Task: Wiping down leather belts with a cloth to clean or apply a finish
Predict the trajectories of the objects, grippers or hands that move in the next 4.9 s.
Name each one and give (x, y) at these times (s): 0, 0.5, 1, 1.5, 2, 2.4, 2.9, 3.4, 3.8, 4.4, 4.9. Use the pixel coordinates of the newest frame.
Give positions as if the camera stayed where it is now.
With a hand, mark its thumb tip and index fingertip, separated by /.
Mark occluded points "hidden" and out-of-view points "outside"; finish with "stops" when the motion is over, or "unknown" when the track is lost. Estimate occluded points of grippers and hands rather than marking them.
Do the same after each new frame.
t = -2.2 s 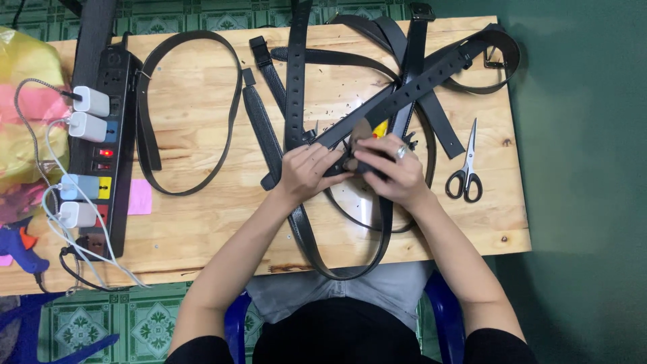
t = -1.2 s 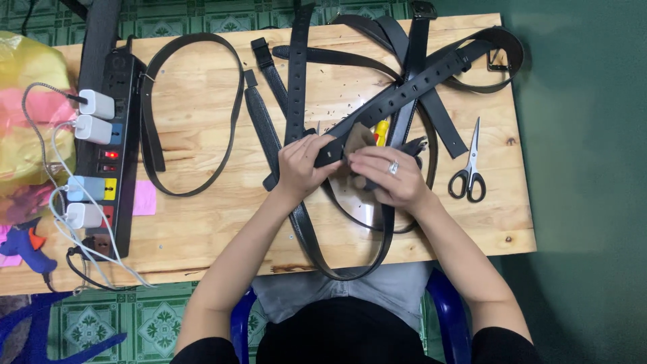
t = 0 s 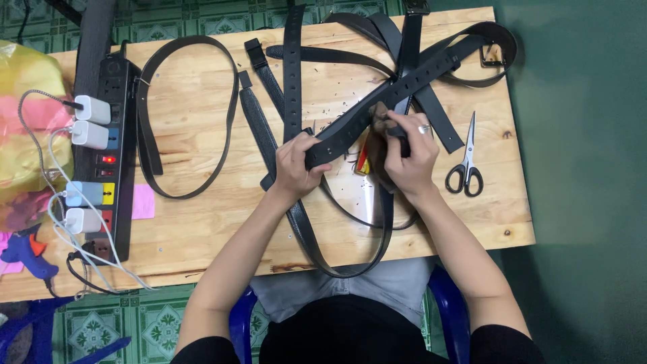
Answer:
brown cloth with dark trim: (385, 133) (395, 133) (400, 135) (370, 142) (394, 127) (364, 136) (362, 137) (391, 133) (346, 157) (357, 163) (372, 160)
black leather belt with punched holes: (349, 131) (349, 122) (354, 132) (350, 142) (349, 132) (344, 138) (345, 149) (357, 137) (333, 145) (339, 153) (349, 155)
left hand: (330, 170)/(321, 139) (327, 157)/(315, 156) (336, 177)/(346, 136) (338, 173)/(346, 137) (339, 166)/(344, 139) (342, 163)/(344, 140) (352, 167)/(353, 144) (347, 166)/(354, 147) (338, 161)/(343, 144) (339, 170)/(354, 150) (342, 164)/(350, 151)
right hand: (394, 126)/(387, 114) (427, 125)/(435, 110) (441, 124)/(453, 113) (366, 142)/(365, 122) (423, 124)/(439, 103) (354, 172)/(352, 148) (354, 143)/(347, 129) (423, 125)/(427, 105) (347, 184)/(327, 173) (341, 177)/(339, 154) (361, 172)/(362, 150)

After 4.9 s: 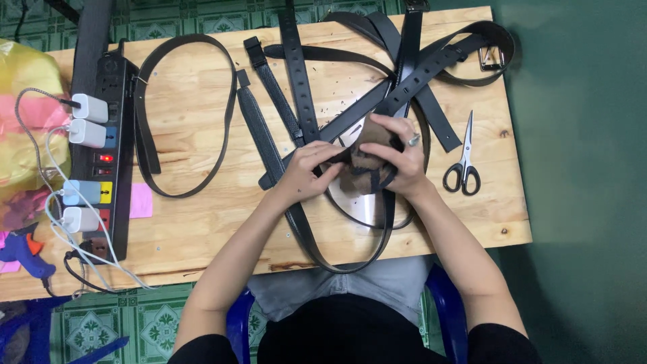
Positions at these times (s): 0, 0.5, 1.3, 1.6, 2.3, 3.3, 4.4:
brown cloth with dark trim: (371, 158) (401, 130) (346, 169) (353, 165) (409, 126) (356, 166) (380, 153)
black leather belt with punched holes: (349, 153) (360, 130) (365, 124) (363, 120) (375, 134) (356, 117) (356, 134)
left hand: (341, 162)/(349, 149) (337, 157)/(344, 135) (334, 158)/(347, 144) (337, 158)/(344, 140) (342, 162)/(355, 147) (330, 152)/(330, 114) (339, 182)/(353, 154)
right hand: (360, 170)/(361, 147) (407, 117)/(409, 97) (345, 169)/(333, 160) (353, 159)/(348, 151) (407, 108)/(404, 103) (357, 168)/(344, 152) (362, 156)/(365, 129)

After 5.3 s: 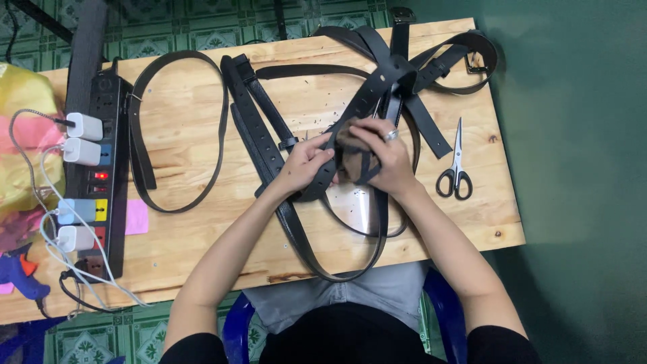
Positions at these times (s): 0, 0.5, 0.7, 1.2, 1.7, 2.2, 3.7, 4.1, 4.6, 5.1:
brown cloth with dark trim: (356, 155) (357, 166) (376, 151) (346, 184) (361, 169) (372, 163) (353, 167) (368, 151) (342, 184) (366, 170)
black leather belt with punched holes: (346, 126) (342, 163) (350, 152) (353, 141) (349, 161) (352, 146) (351, 132) (345, 144) (350, 138) (368, 134)
left hand: (334, 154)/(345, 135) (338, 175)/(354, 152) (329, 170)/(344, 146) (324, 170)/(342, 141) (336, 179)/(354, 154) (329, 169)/(342, 147) (325, 159)/(341, 157) (322, 154)/(343, 157) (320, 151)/(341, 148) (333, 169)/(350, 163)
right hand: (343, 159)/(349, 128) (356, 155)/(349, 144) (371, 144)/(371, 129) (348, 181)/(334, 172) (364, 160)/(357, 152) (358, 148)/(357, 146) (345, 165)/(342, 151) (368, 139)/(363, 129) (340, 184)/(329, 181) (348, 161)/(344, 144)

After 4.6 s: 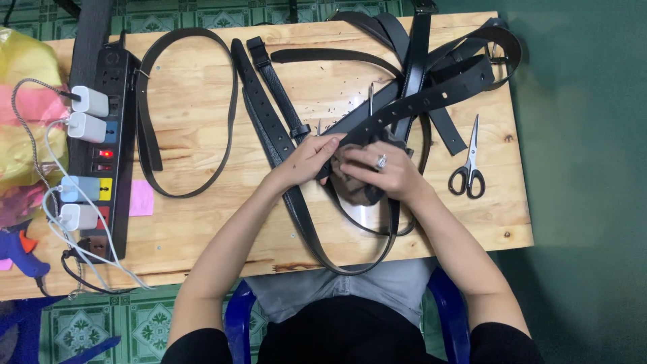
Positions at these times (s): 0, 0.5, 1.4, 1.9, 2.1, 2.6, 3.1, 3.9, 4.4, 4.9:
brown cloth with dark trim: (358, 175) (383, 162) (425, 133) (407, 128) (403, 123) (407, 119) (389, 130) (387, 136) (410, 126) (369, 145)
black leather belt with punched holes: (368, 127) (387, 124) (391, 140) (383, 128) (378, 128) (382, 128) (377, 128) (371, 131) (384, 127) (410, 121)
left hand: (335, 139)/(356, 138) (347, 159)/(364, 153) (348, 151)/(352, 151) (334, 133)/(338, 132) (350, 148)/(341, 133) (349, 148)/(338, 129) (347, 146)/(338, 128) (349, 147)/(339, 128) (346, 148)/(341, 128) (348, 149)/(345, 126)
right hand: (356, 175)/(344, 171) (365, 152)/(362, 134) (422, 111)/(436, 105) (399, 120)/(410, 102) (417, 123)/(409, 98) (414, 122)/(417, 103) (397, 127)/(392, 118) (395, 133)/(392, 122) (414, 116)/(418, 112) (364, 143)/(364, 138)

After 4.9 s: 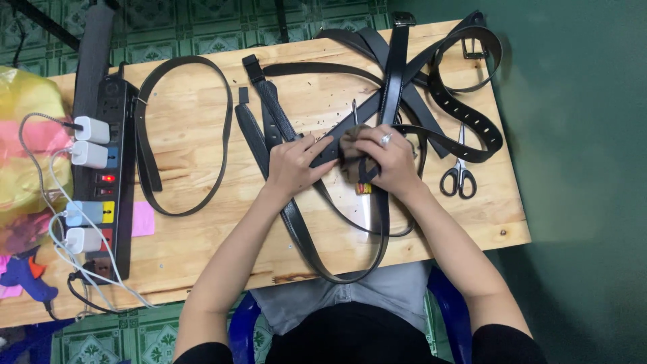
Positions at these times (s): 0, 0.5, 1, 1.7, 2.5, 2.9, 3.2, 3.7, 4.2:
brown cloth with dark trim: (357, 155) (356, 162) (351, 172) (371, 148) (367, 149) (358, 164) (372, 143) (357, 161) (364, 156)
black leather belt with punched holes: (394, 129) (389, 127) (399, 127) (394, 119) (391, 120) (390, 119) (391, 120) (382, 122) (398, 120)
left hand: (337, 160)/(333, 138) (335, 162)/(334, 142) (333, 172)/(333, 152) (338, 159)/(332, 145) (338, 155)/(334, 137) (339, 159)/(334, 139) (339, 155)/(333, 137) (337, 159)/(334, 139) (342, 164)/(341, 143)
right hand: (352, 154)/(352, 149) (350, 160)/(344, 156) (342, 163)/(332, 144) (357, 141)/(369, 121) (367, 139)/(361, 132) (356, 158)/(348, 152) (378, 135)/(370, 126) (358, 149)/(350, 146) (349, 167)/(359, 134)

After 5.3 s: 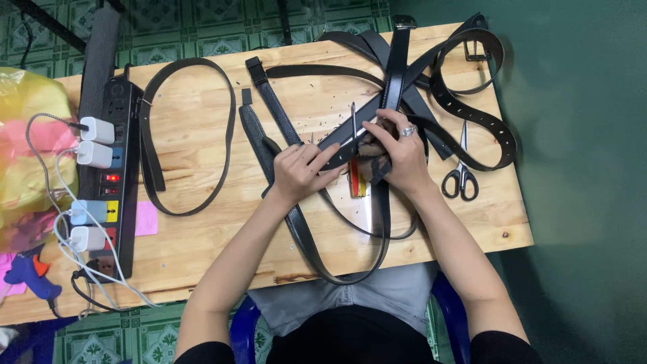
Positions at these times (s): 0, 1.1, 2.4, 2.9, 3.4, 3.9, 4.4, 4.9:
brown cloth with dark trim: (375, 154) (373, 163) (363, 172) (374, 163) (377, 155) (367, 172) (376, 160) (365, 163)
left hand: (343, 165)/(338, 145) (346, 173)/(345, 150) (342, 169)/(344, 149) (346, 175)/(345, 153) (344, 182)/(341, 157) (345, 175)/(346, 151) (345, 162)/(341, 141) (342, 163)/(346, 147)
right hand: (359, 149)/(365, 122) (357, 156)/(357, 130) (350, 167)/(347, 151) (361, 153)/(365, 128) (367, 146)/(366, 122) (352, 166)/(352, 144) (370, 149)/(364, 131) (362, 150)/(368, 143)

